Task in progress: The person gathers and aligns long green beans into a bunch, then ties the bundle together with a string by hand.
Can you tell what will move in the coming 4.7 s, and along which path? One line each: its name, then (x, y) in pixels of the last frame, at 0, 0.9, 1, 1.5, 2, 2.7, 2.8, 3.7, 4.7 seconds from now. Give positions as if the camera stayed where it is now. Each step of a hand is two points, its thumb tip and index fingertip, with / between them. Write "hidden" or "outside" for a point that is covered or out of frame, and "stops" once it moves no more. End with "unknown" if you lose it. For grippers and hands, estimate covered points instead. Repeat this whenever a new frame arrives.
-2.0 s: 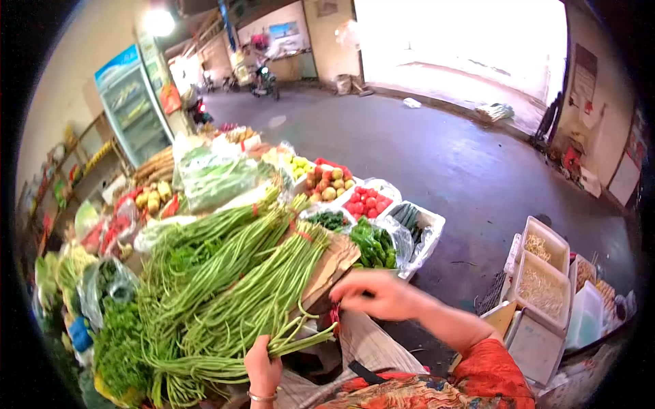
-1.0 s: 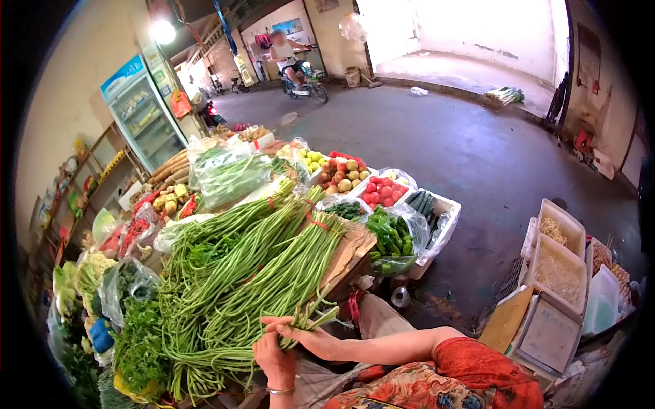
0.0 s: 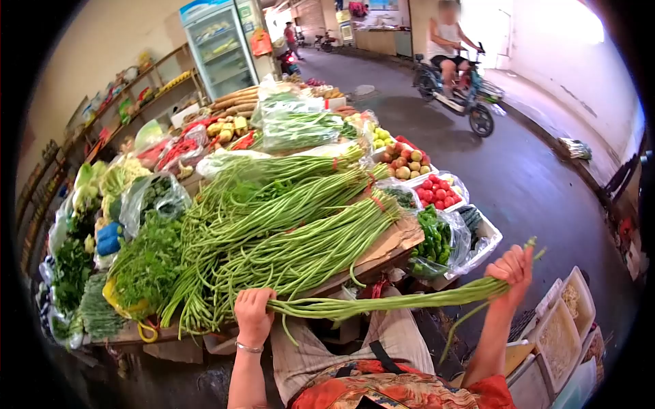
small bunch of long green beans: (394, 303) (430, 317) (429, 321) (424, 327) (423, 323) (414, 325) stops
thick bundle of long green beans: (278, 204) (278, 204) (278, 204) (278, 204) (278, 204) (278, 204) (278, 204) (280, 214) (302, 208)
left hand: (269, 303)/(271, 295) (350, 229)/(346, 221) (350, 219)/(346, 211) (372, 223)/(355, 205) (367, 235)/(364, 217) (364, 231)/(360, 211) (353, 214)/(343, 198) (325, 200)/(324, 186) (369, 233)/(365, 212)
right hand: (529, 245)/(525, 266) (456, 286)/(455, 282) (449, 296)/(447, 291) (434, 306)/(429, 302) (435, 296)/(428, 294) (423, 301)/(418, 301) (424, 301)/(419, 300) (418, 306)/(413, 305) (415, 307)/(409, 307)

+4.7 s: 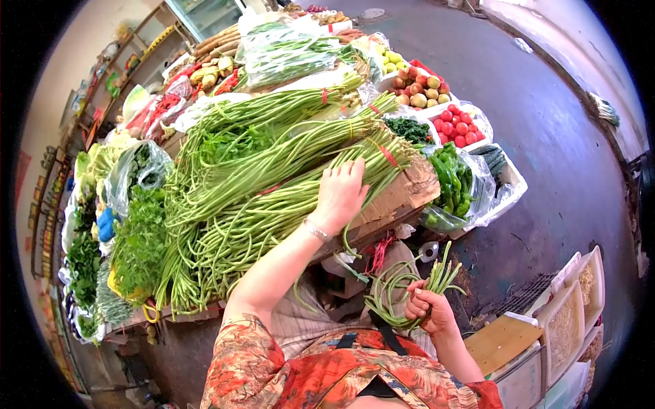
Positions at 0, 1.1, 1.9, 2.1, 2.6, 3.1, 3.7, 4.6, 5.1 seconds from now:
small bunch of long green beans: (409, 315) (412, 315) (399, 321) (398, 324) (401, 324) (406, 323) (417, 334) (371, 315) (385, 279)
thick bundle of long green beans: (276, 162) (265, 162) (184, 180) (154, 179) (90, 235) (100, 377) (347, 355) (345, 357) (336, 356)
left hand: (365, 189)/(360, 162) (336, 146)/(336, 119) (147, 157)/(135, 133) (103, 171)/(96, 155) unknown
right hand: (419, 289)/(411, 289) (419, 292)/(414, 291) (410, 301)/(402, 298) (410, 303)/(403, 300) (410, 301)/(402, 296) (417, 289)/(409, 288) (400, 313)/(396, 307) (369, 307)/(361, 300) (372, 260)/(367, 245)

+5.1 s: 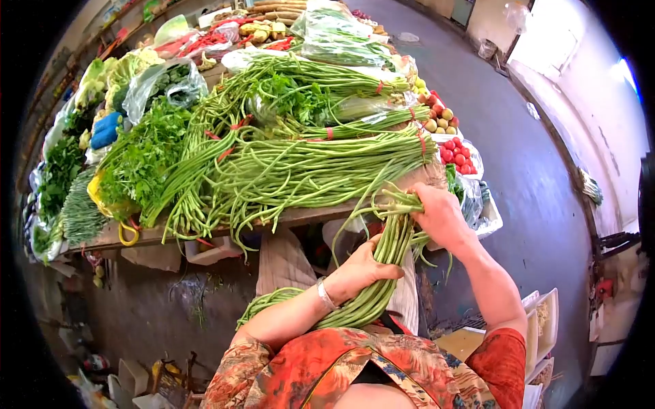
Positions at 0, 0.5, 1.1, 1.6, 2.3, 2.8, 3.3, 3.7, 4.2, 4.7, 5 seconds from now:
small bunch of long green beans: (422, 227) (447, 213) (431, 212) (426, 216) (428, 224) (402, 258) (401, 261) (409, 258) stops
thick bundle of long green beans: (379, 286) (366, 280) (361, 273) (361, 275) (364, 271) (358, 280) (365, 288) (370, 289) stops
left hand: (405, 271)/(403, 245) (392, 266)/(394, 241) (383, 251)/(383, 237) (385, 250)/(383, 234) (383, 250)/(385, 238) (370, 259)/(380, 229) (382, 263)/(392, 244) (389, 267)/(400, 257) stops
right hand: (414, 209)/(414, 195) (441, 168)/(441, 173) (426, 169)/(429, 172) (423, 175)/(425, 176) (436, 183)/(432, 184) (415, 203)/(407, 209) (407, 213)/(403, 216) (417, 221)/(416, 209) (439, 225)/(428, 216) (396, 287)/(388, 278) (393, 316)/(387, 306)

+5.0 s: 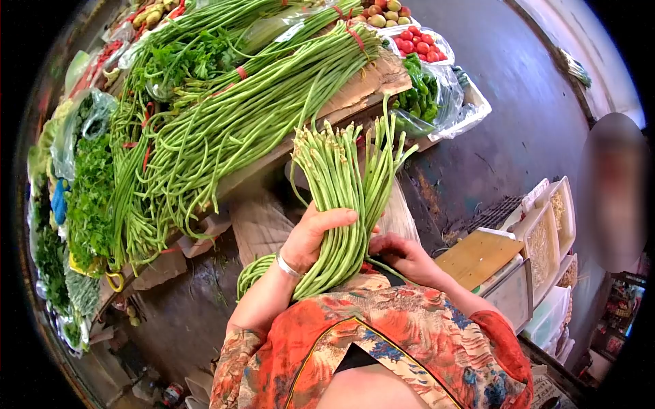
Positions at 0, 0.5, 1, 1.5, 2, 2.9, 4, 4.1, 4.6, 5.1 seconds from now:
small bunch of long green beans: (376, 192) (381, 194) (389, 201) (393, 203) (393, 203) (397, 196) (393, 193) (393, 191) (381, 188) (389, 195)
thick bundle of long green beans: (340, 247) (343, 246) (348, 251) (351, 254) (351, 254) (354, 251) (350, 247) (348, 246) (347, 242) (353, 246)
left hand: (352, 214)/(367, 196) (359, 216)/(373, 193) (367, 221)/(377, 195) (374, 228)/(382, 205) (372, 228)/(381, 204) (373, 224)/(382, 203) (366, 222)/(376, 200) (363, 219)/(374, 201) (360, 212)/(373, 193) (368, 216)/(379, 201)
right hand: (384, 261)/(373, 250) (438, 208)/(425, 218) (488, 159)/(478, 148) (419, 143)/(402, 131) (441, 127)/(441, 124) (438, 161)/(436, 175) (422, 114)/(413, 123) (437, 114)/(429, 120) (452, 173)/(447, 176) (420, 154)/(417, 161)

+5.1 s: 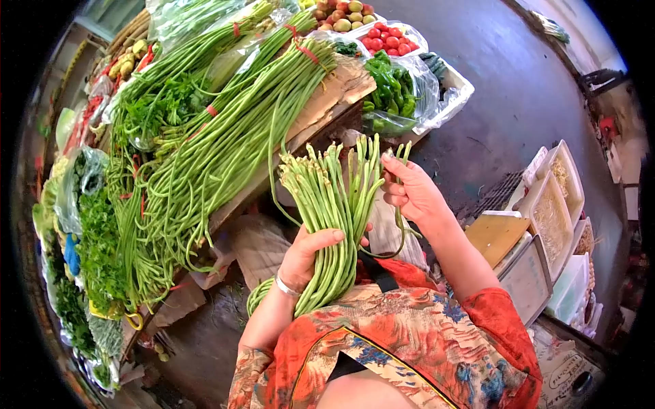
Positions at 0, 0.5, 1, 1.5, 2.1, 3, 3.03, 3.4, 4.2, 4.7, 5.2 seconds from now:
small bunch of long green beans: (362, 204) (358, 200) (356, 201) (362, 201) (365, 211) (394, 248) (395, 249) (394, 239) (408, 219) (390, 207) (437, 195)
thick bundle of long green beans: (333, 262) (331, 258) (328, 256) (332, 256) (330, 253) (342, 253) (344, 253) (347, 247) (366, 252) (349, 249) (310, 262)
left hand: (340, 231)/(354, 212) (335, 226)/(353, 213) (331, 224)/(349, 205) (336, 226)/(352, 206) (329, 219)/(344, 212) (361, 216)/(370, 214) (363, 215)/(372, 214) (367, 215)/(366, 197) (394, 236)/(396, 216) (370, 223)/(372, 204) (315, 231)/(327, 207)
right hand: (388, 157)/(387, 164) (394, 148)/(379, 147) (405, 149)/(393, 156) (389, 147)/(375, 150) (392, 160)/(388, 163) (400, 185)/(390, 185) (399, 186)/(390, 185) (398, 186)/(391, 190) (397, 181)/(386, 176) (405, 179)/(396, 185) (517, 125)/(499, 124)

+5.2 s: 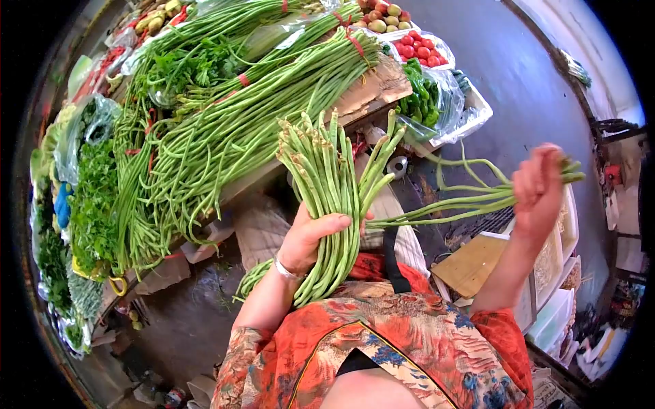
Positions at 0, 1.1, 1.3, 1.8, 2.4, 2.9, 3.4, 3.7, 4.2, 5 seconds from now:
small bunch of long green beans: (466, 204) (408, 234) (409, 232) (417, 228) (417, 220) (418, 207) (414, 223) (411, 226) (411, 228) (409, 235)
thick bundle of long green beans: (335, 249) (340, 249) (344, 250) (346, 247) (353, 248) (348, 246) (351, 246) (350, 246) (353, 248) (356, 252)
left hand: (347, 219)/(358, 197) (353, 218)/(364, 198) (357, 218)/(366, 198) (360, 217)/(369, 199) (370, 219)/(375, 200) (364, 215)/(368, 196) (366, 215)/(372, 197) (368, 215)/(374, 192) (369, 218)/(372, 199) (376, 222)/(374, 194)
right hand: (546, 155)/(531, 151) (405, 170)/(403, 180) (399, 172)/(402, 176) (419, 157)/(415, 165) (419, 154)/(407, 152) (443, 156)/(430, 170) (405, 164)/(400, 164) (400, 164)/(399, 174) (395, 170)/(393, 174) (377, 183)/(380, 181)

